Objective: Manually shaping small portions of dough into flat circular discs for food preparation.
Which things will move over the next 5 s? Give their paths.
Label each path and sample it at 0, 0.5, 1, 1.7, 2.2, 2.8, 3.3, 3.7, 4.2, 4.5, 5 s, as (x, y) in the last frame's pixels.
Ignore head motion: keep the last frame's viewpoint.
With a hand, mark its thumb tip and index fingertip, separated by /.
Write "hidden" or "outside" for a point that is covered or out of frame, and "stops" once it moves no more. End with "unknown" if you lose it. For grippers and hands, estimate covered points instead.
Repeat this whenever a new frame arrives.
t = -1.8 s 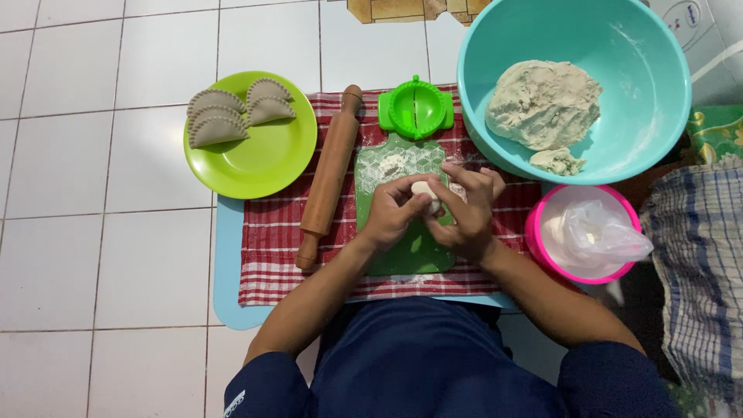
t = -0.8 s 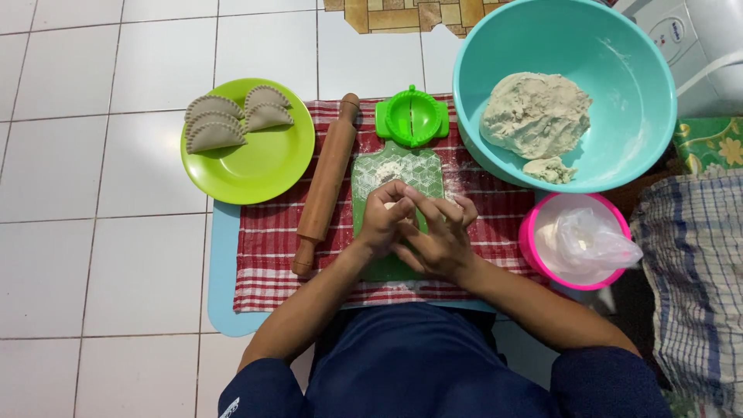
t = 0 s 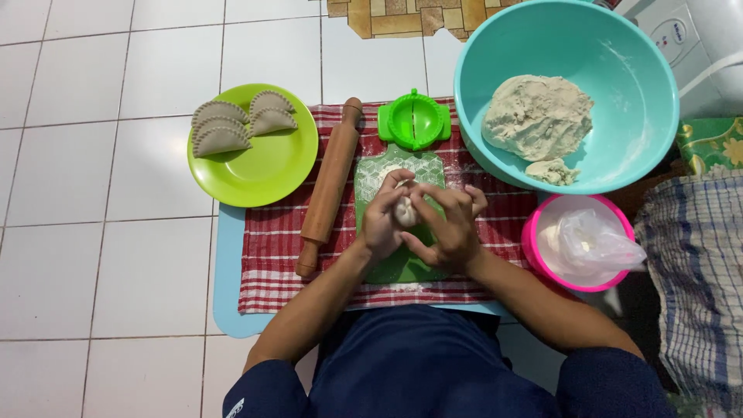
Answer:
small piece of white dough: (404, 211) (423, 211) (423, 199) (417, 201) (422, 203) (426, 200) (425, 209) (426, 209) (424, 194) (426, 193) (420, 206)
left hand: (398, 187)/(411, 178) (419, 196)/(422, 180) (436, 212)/(427, 186) (430, 209)/(427, 190) (419, 196)/(424, 182) (420, 192)/(420, 186) (426, 200)/(413, 169) (434, 210)/(432, 195) (414, 187)/(423, 178) (419, 181)/(420, 181) (418, 199)/(425, 189)
right hand: (402, 231)/(412, 198) (419, 221)/(423, 205) (427, 210)/(428, 185) (421, 209)/(426, 188) (410, 213)/(428, 181) (413, 210)/(430, 181) (411, 210)/(423, 185) (420, 208)/(424, 199) (420, 204)/(428, 178) (416, 205)/(429, 177) (409, 219)/(418, 188)

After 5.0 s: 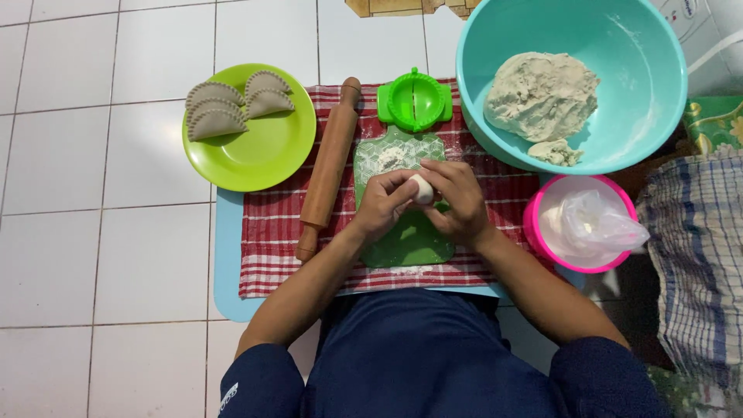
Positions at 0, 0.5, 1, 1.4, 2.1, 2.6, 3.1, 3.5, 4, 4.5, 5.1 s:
small piece of white dough: (421, 189) (419, 205) (421, 200) (423, 192) (422, 182) (428, 182) (424, 181) (426, 182) (428, 188) (423, 194) (422, 207)
left hand: (419, 182)/(426, 172) (410, 189)/(425, 186) (410, 182)/(428, 181) (414, 179)/(422, 174) (423, 185)/(424, 168) (422, 182)/(425, 166) (421, 183)/(422, 175) (421, 182)/(423, 172) (425, 188)/(428, 183) (418, 192)/(421, 184) (421, 199)/(416, 206)
right hand: (410, 202)/(419, 171) (418, 209)/(413, 187) (423, 212)/(422, 183) (418, 197)/(429, 178) (422, 194)/(426, 166) (427, 188)/(432, 171) (425, 189)/(431, 172) (425, 187)/(429, 178) (424, 196)/(433, 198) (426, 192)/(428, 200) (424, 205)/(441, 223)

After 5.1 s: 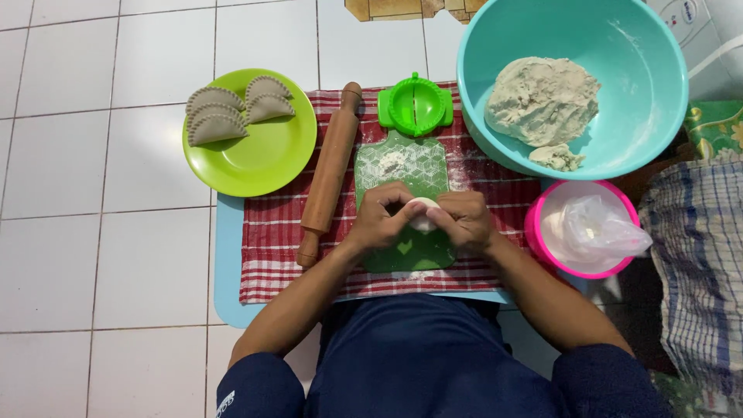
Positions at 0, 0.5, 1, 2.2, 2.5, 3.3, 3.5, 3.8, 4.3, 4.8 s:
left hand: (423, 203)/(418, 211) (422, 205)/(418, 212) (419, 194)/(420, 197) (424, 204)/(414, 201) (416, 198)/(404, 207) (418, 199)/(398, 225) (423, 201)/(411, 218) (418, 194)/(415, 204) (420, 197)/(418, 198) (416, 199)/(408, 210)
right hand: (425, 209)/(442, 228) (420, 220)/(429, 223) (424, 203)/(432, 215) (423, 208)/(430, 213) (421, 211)/(430, 217) (422, 205)/(421, 209) (426, 206)/(425, 206) (429, 197)/(428, 202) (427, 203)/(426, 204) (426, 211)/(431, 218)

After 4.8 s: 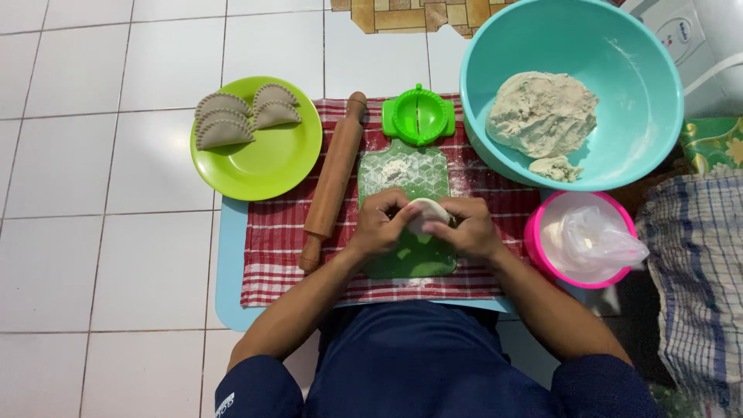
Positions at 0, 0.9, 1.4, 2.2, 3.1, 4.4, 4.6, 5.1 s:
left hand: (419, 205)/(411, 215) (418, 202)/(413, 203) (426, 211)/(424, 202) (424, 206)/(419, 215) (424, 205)/(414, 211) (420, 202)/(411, 223) (423, 207)/(420, 213) (422, 207)/(415, 211)
right hand: (428, 217)/(433, 224) (432, 214)/(433, 218) (433, 210)/(434, 222) (429, 215)/(435, 222) (428, 214)/(433, 219) (423, 232)/(439, 232) (419, 232)/(433, 240) (427, 211)/(428, 215)

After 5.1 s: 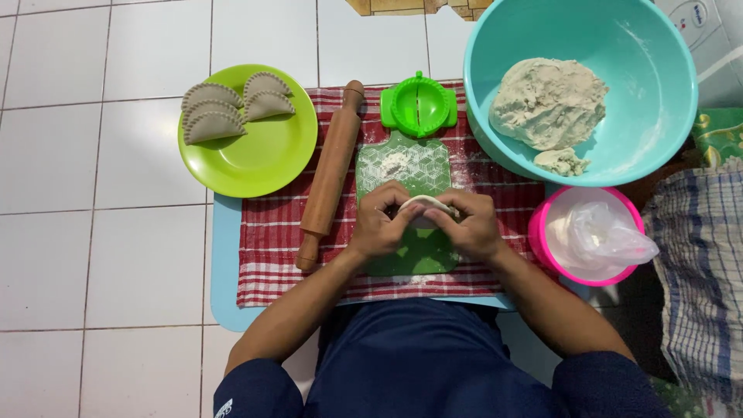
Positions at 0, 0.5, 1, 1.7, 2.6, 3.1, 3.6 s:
left hand: (423, 204)/(416, 208) (433, 218)/(421, 223) (430, 223)/(416, 236) (418, 200)/(412, 223) (416, 196)/(413, 208) (426, 203)/(420, 197) (415, 190)/(409, 205)
right hand: (428, 209)/(429, 212) (438, 206)/(443, 220) (434, 209)/(440, 213) (441, 210)/(441, 234) (430, 205)/(433, 210) (436, 195)/(437, 184) (431, 201)/(439, 205)

